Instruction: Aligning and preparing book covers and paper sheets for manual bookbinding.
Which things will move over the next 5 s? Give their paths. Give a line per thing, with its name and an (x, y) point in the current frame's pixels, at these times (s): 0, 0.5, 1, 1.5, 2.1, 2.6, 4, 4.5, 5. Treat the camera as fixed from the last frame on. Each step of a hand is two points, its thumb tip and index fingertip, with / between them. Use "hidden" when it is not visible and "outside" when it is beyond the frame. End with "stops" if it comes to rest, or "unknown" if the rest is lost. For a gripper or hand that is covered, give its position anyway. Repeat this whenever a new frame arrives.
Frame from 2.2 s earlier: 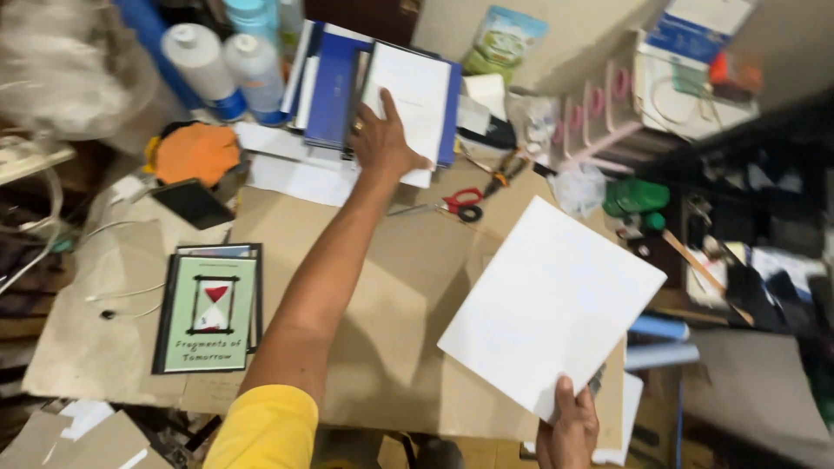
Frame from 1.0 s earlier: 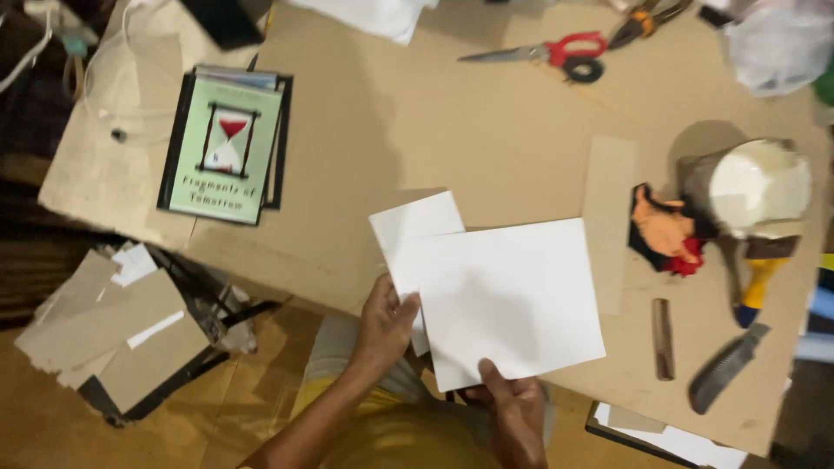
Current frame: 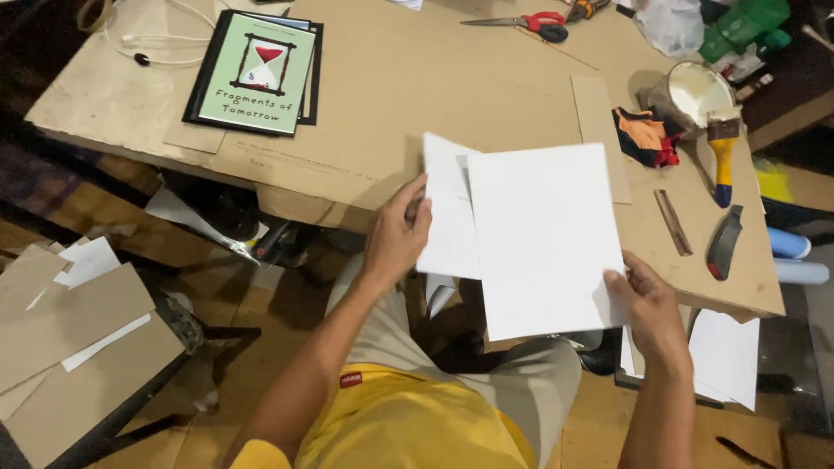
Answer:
small white printed page block: (450, 208) (446, 187) (446, 187) (446, 187) (446, 187) (446, 187) (447, 198) (462, 192) (450, 175)
large folded white sheet: (545, 241) (522, 231) (522, 233) (529, 224) (479, 217) (540, 255) (527, 205) (591, 213) (560, 256)
left hand: (426, 205)/(421, 177) (535, 332)/(531, 280) (518, 324)/(517, 288) (513, 295)/(521, 287) (408, 256)/(388, 227) (500, 323)/(502, 285) (446, 266)/(437, 236) (434, 251)/(424, 228) (498, 267)/(506, 216)
right hand: (610, 273)/(612, 252) (598, 268)/(600, 265) (610, 301)/(589, 294) (572, 294)/(563, 286) (575, 297)/(572, 293) (577, 279)/(578, 260) (578, 216)/(584, 198) (646, 236)/(645, 226) (608, 306)/(603, 288)

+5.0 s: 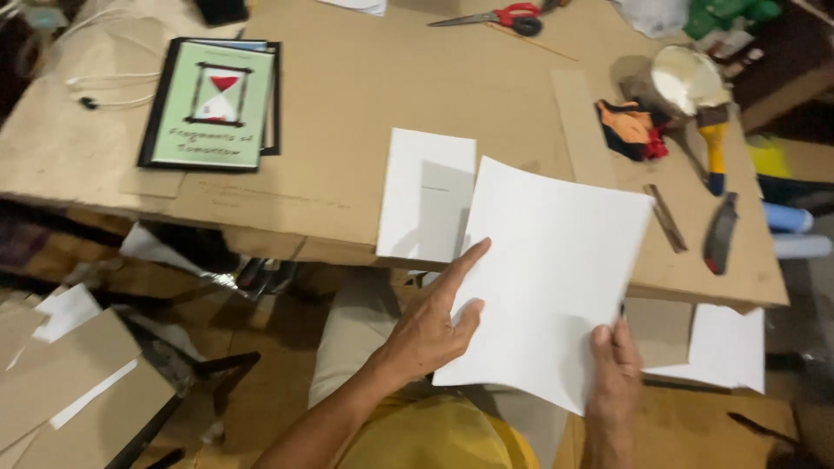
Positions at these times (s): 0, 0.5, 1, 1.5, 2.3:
large folded white sheet: (547, 280) (546, 253) (541, 253) (475, 207) (520, 212)
left hand: (480, 303)/(484, 247) (551, 357)/(529, 276) (537, 353)/(519, 277) (424, 204)/(424, 217) (510, 165)/(451, 186)
right hand: (603, 326)/(597, 304) (516, 362)/(566, 302) (519, 360)/(560, 299) (641, 354)/(654, 343) unknown

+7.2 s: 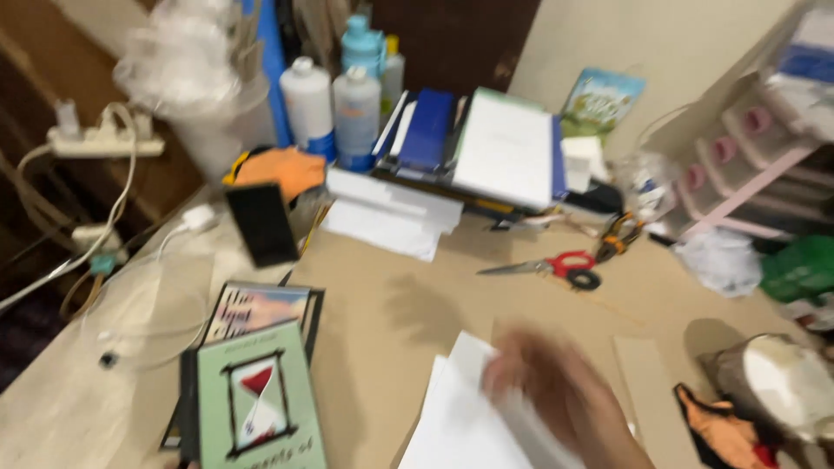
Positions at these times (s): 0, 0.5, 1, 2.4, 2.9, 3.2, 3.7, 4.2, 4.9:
large folded white sheet: (437, 417) (437, 417) (437, 417) (437, 417) (437, 417) (437, 417) (437, 417) (437, 417) (488, 363)
large folded white sheet: (489, 417) (489, 417) (489, 417) (489, 417) (489, 417) (489, 417) (489, 417) (519, 457) (545, 445)
green hourglass book cover: hidden (266, 416) (252, 422) (203, 418) (218, 420) (228, 422) (247, 425) stops
small white printed page block: (504, 151) (504, 151) (504, 151) (504, 151) (515, 145) (516, 193) hidden hidden hidden
right hand: (538, 329)/(499, 356) (434, 381)/(420, 369) (344, 454)/(340, 426) (405, 366)/(403, 342) (545, 180)/(535, 201) (544, 230)/(540, 233) (590, 289)/(589, 312) (570, 462)/(609, 401) outside

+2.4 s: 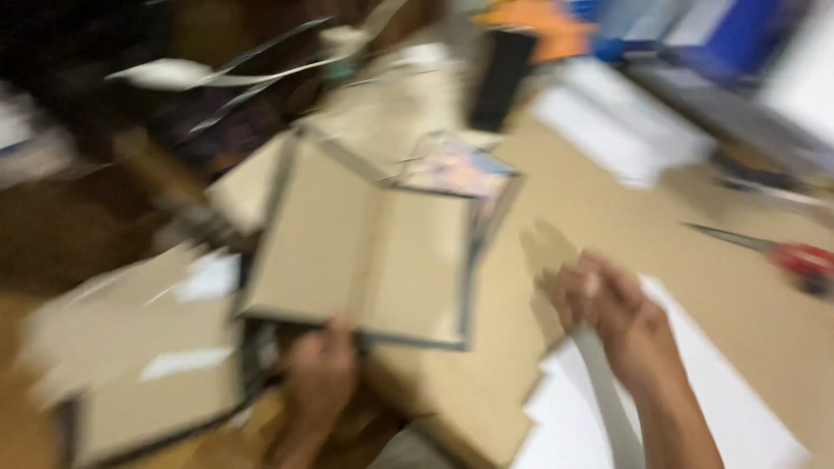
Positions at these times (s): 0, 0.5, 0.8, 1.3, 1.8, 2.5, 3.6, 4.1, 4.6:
large folded white sheet: (560, 417) (560, 417) (560, 417) (560, 417) (560, 417) (684, 340) hidden hidden outside
large folded white sheet: (691, 397) (691, 397) (691, 397) (691, 397) (665, 422) (698, 425) outside outside outside
green hourglass book cover: (365, 248) (383, 255) (396, 260) (421, 270) stops
small white printed page block: (801, 91) (829, 86) (794, 151) hidden hidden hidden hidden hidden hidden
right hand: (596, 285)/(587, 261) outside/(827, 168) outside/(815, 210) outside (727, 453)/(797, 422) outside outside outside outside

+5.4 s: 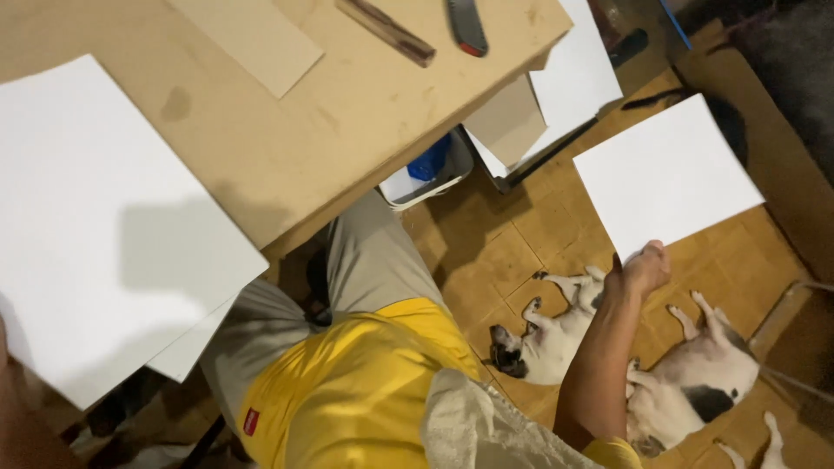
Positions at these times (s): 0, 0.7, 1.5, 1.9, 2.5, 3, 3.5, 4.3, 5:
small white printed page block: (189, 349) (189, 349) (189, 349) (189, 349) (166, 331) (169, 299) (146, 280) (171, 301) (171, 301)
large folded white sheet: (33, 239) (55, 251) outside outside outside outside outside outside outside
large folded white sheet: (667, 176) (510, 193) (85, 238) outside (111, 283) (10, 235) (78, 140) (65, 211) (85, 213)

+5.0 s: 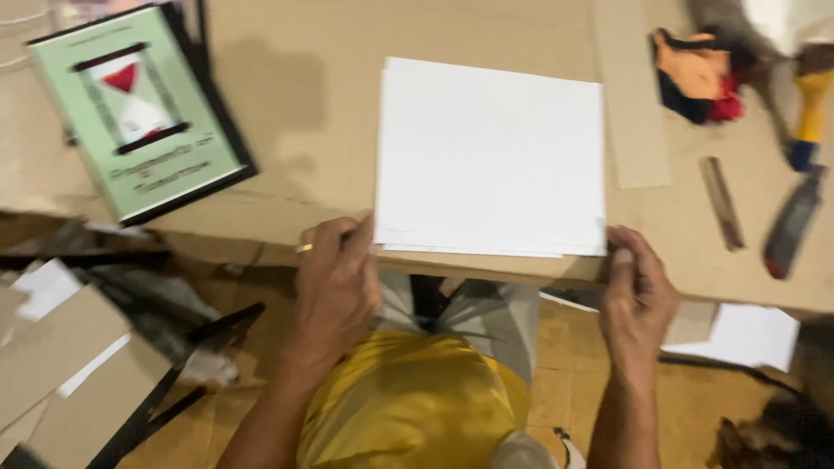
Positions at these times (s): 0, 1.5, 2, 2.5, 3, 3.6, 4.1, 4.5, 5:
left hand: (362, 249)/(374, 224) (365, 252)/(380, 225) (361, 253)/(373, 231) (365, 256)/(370, 232) (365, 259)/(377, 233) (378, 265)/(380, 247) (369, 273)/(377, 260) (361, 269)/(368, 246) (362, 264)/(367, 243)
right hand: (624, 255)/(619, 231) (624, 258)/(621, 234) (628, 261)/(634, 238) (615, 259)/(619, 242) (614, 259)/(616, 241) (561, 264)/(562, 258) (569, 284)/(573, 280) (609, 286)/(614, 274) (610, 284)/(614, 272)

